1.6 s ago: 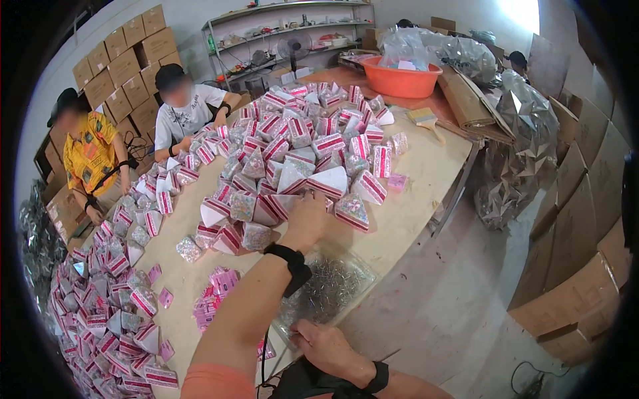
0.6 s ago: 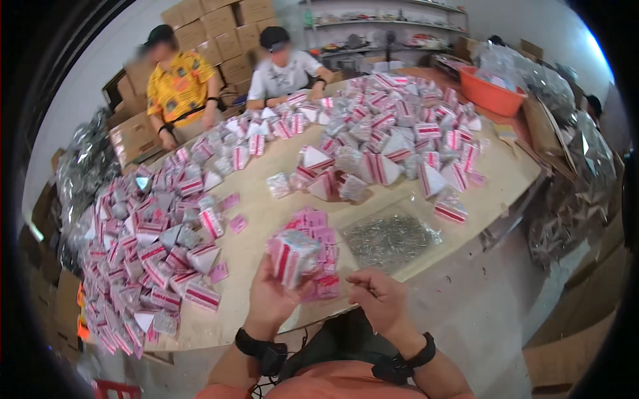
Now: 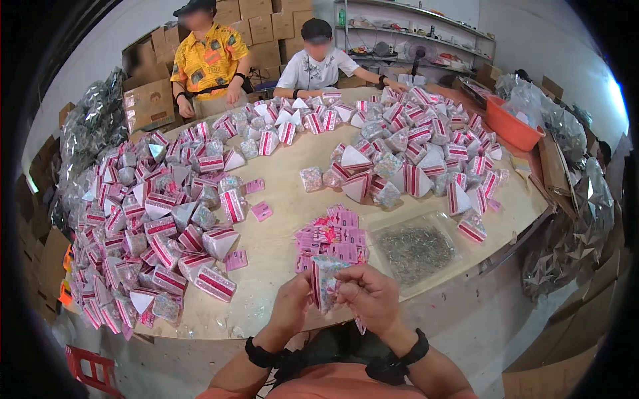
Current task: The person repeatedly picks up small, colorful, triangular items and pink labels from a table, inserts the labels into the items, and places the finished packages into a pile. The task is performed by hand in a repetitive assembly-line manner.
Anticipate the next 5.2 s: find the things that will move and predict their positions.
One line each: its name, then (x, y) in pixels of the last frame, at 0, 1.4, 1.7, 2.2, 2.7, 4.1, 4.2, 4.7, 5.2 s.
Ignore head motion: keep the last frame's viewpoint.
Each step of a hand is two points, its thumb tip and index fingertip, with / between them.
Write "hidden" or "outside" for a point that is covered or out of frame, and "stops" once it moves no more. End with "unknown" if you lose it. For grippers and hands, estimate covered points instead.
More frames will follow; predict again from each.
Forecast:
pink and white cake-slice ornament: (326, 281) (271, 252) (246, 256) (249, 258) (248, 260) (262, 264) (265, 264) hidden hidden
pink label tag: (360, 322) (291, 292) (277, 293) (278, 294) (280, 292) (291, 293) (293, 293) hidden hidden
left hand: (313, 281)/(325, 270) (287, 272)/(273, 248) (272, 272)/(245, 251) (277, 276)/(242, 253) (279, 278)/(235, 256) (284, 280)/(249, 258) (284, 279)/(250, 258) (139, 191)/(130, 187) (254, 284)/(255, 265)
right hand: (340, 286)/(336, 277) (298, 275)/(295, 267) (278, 275)/(275, 266) (277, 277)/(275, 269) (283, 273)/(280, 267) (284, 272)/(287, 261) (284, 271)/(289, 260) (337, 274)/(334, 269) (447, 257)/(445, 256)

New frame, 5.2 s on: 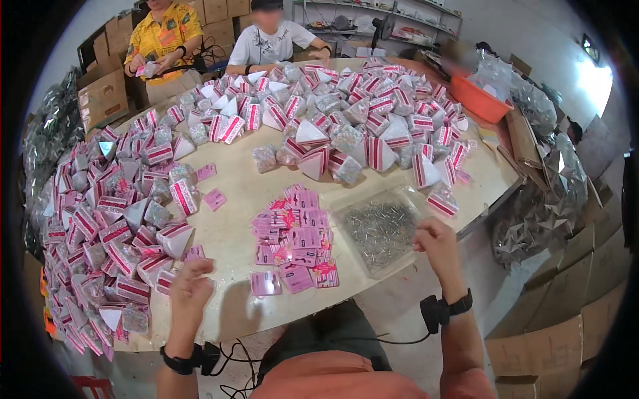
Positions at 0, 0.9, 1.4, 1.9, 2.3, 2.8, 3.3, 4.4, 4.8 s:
pink label tag: (266, 283) (279, 288) (266, 281) (245, 268) (269, 265) (281, 267) (282, 268) (340, 313) (352, 321)
left hand: (211, 286)/(210, 265) (280, 295)/(279, 282) (269, 294)/(263, 268) (219, 270)/(247, 252) (249, 267)/(269, 246) (264, 269)/(278, 249) (265, 268)/(281, 251) (321, 279)/(319, 269) (332, 308)/(344, 273)
right hand: (416, 234)/(414, 233) (391, 221)/(389, 220) (390, 217)/(389, 219) (336, 263)/(336, 261) (316, 281)/(315, 276) (320, 272)/(319, 270) (320, 269)/(318, 269) (333, 278)/(326, 282) (335, 288)/(329, 293)

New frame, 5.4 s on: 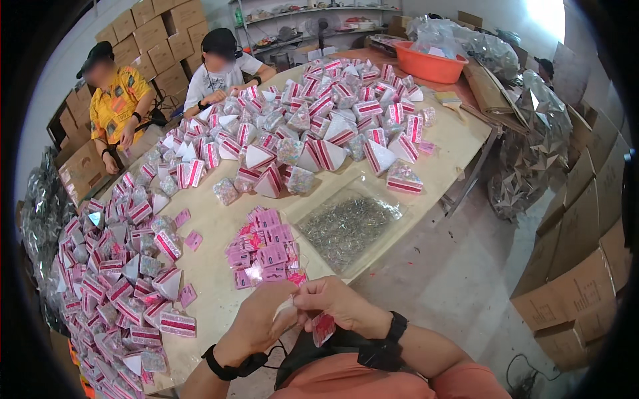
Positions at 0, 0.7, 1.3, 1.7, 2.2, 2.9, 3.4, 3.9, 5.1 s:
pink and white cake-slice ornament: (404, 179) (404, 179) (404, 179) (404, 179) (414, 173) (229, 251) (208, 279) (193, 304) (180, 311)
pink label tag: (323, 328) (320, 328) hidden hidden hidden (415, 319) hidden hidden hidden
left hand: (295, 311)/(295, 290) (289, 310)/(284, 306) (357, 269)/(350, 280) (398, 173)/(406, 158) (400, 176)/(407, 158) (216, 262)/(240, 246) (220, 298)/(212, 278) (217, 320)/(191, 292) (208, 317)/(168, 302)
right hand: (295, 297)/(295, 305) (292, 308)/(292, 306) (364, 281)/(364, 274) (443, 290)/(443, 287) (449, 293)/(449, 290) (403, 295)/(401, 292) (300, 314)/(296, 307) (213, 321)/(208, 314) (203, 328)/(198, 321)

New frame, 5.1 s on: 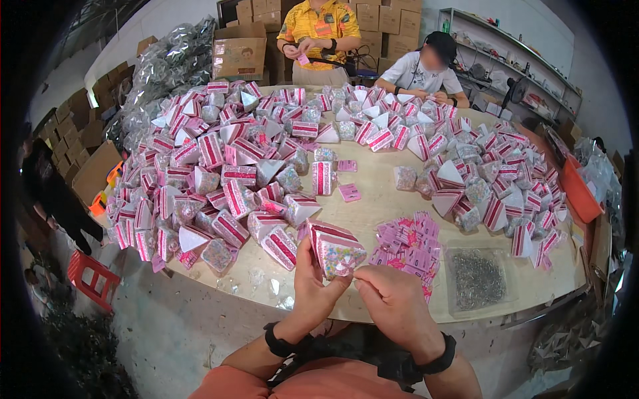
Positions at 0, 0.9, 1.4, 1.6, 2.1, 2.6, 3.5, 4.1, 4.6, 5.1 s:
pink and white cake-slice ornament: (335, 250) (337, 252) (335, 253) (334, 254) (334, 255) (343, 253) (357, 263) (359, 266) (351, 266) (356, 265)
left hand: (351, 273)/(321, 231) (352, 277)/(324, 237) (349, 278)/(318, 236) (350, 278)/(318, 235) (348, 278)/(318, 236) (347, 278)/(337, 241) (353, 284)/(343, 242) (352, 289)/(345, 243) (338, 271)/(345, 245) (351, 277)/(344, 243)
right hand: (360, 284)/(358, 275) (358, 287)/(358, 277) (356, 289)/(357, 280) (357, 289)/(358, 282) (356, 289)/(357, 282) (359, 284)/(355, 277) (372, 241)/(369, 232) (373, 244)/(374, 236) (363, 251)/(364, 244) (371, 243)/(371, 235)

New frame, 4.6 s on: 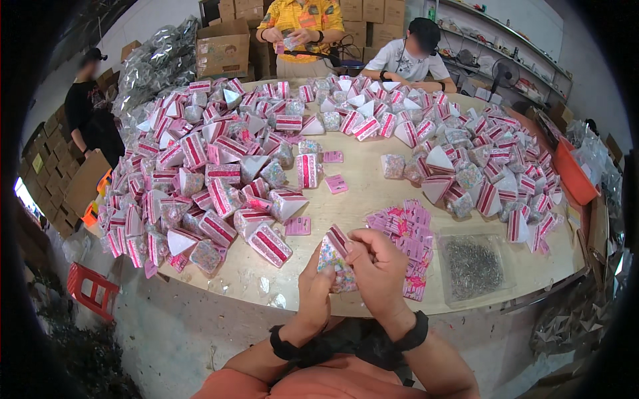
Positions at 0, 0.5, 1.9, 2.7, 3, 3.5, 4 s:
pink and white cake-slice ornament: (337, 260) (343, 259) (334, 254) (334, 256) (335, 252) (342, 253) (193, 119)
left hand: (326, 265)/(332, 238) (338, 272)/(331, 236) (353, 276)/(311, 227) (348, 276)/(309, 227) (345, 271)/(311, 228) (347, 280)/(320, 231) (201, 131)/(193, 131)
right hand: (350, 244)/(351, 236) (357, 235)/(358, 227) (351, 289)/(352, 281) (358, 283)/(355, 279) (355, 281)/(355, 275) (348, 272)/(356, 270) (393, 280)/(390, 277)

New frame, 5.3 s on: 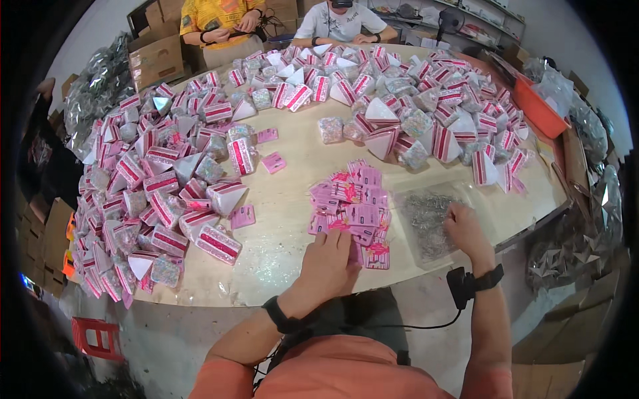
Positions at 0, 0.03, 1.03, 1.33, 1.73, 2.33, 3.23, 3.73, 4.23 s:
pink label tag: (353, 252) (354, 253) (334, 235) (334, 235) (329, 238) (336, 248) (353, 259) (359, 317) hidden
left hand: (354, 265)/(348, 236) (355, 266)/(349, 236) (325, 218)/(326, 225) (323, 219)/(325, 226) (313, 219)/(321, 228) (316, 231)/(323, 241) (330, 257)/(326, 257) (340, 295)/(355, 257) (335, 270)/(329, 271)
right hand: (451, 219)/(451, 218) (452, 218)/(452, 217) (447, 207)/(442, 205) (449, 203)/(444, 203) (399, 230)/(393, 227) (370, 246)/(363, 248) (352, 251)/(346, 240) (342, 278)/(337, 286) (338, 281)/(339, 266)

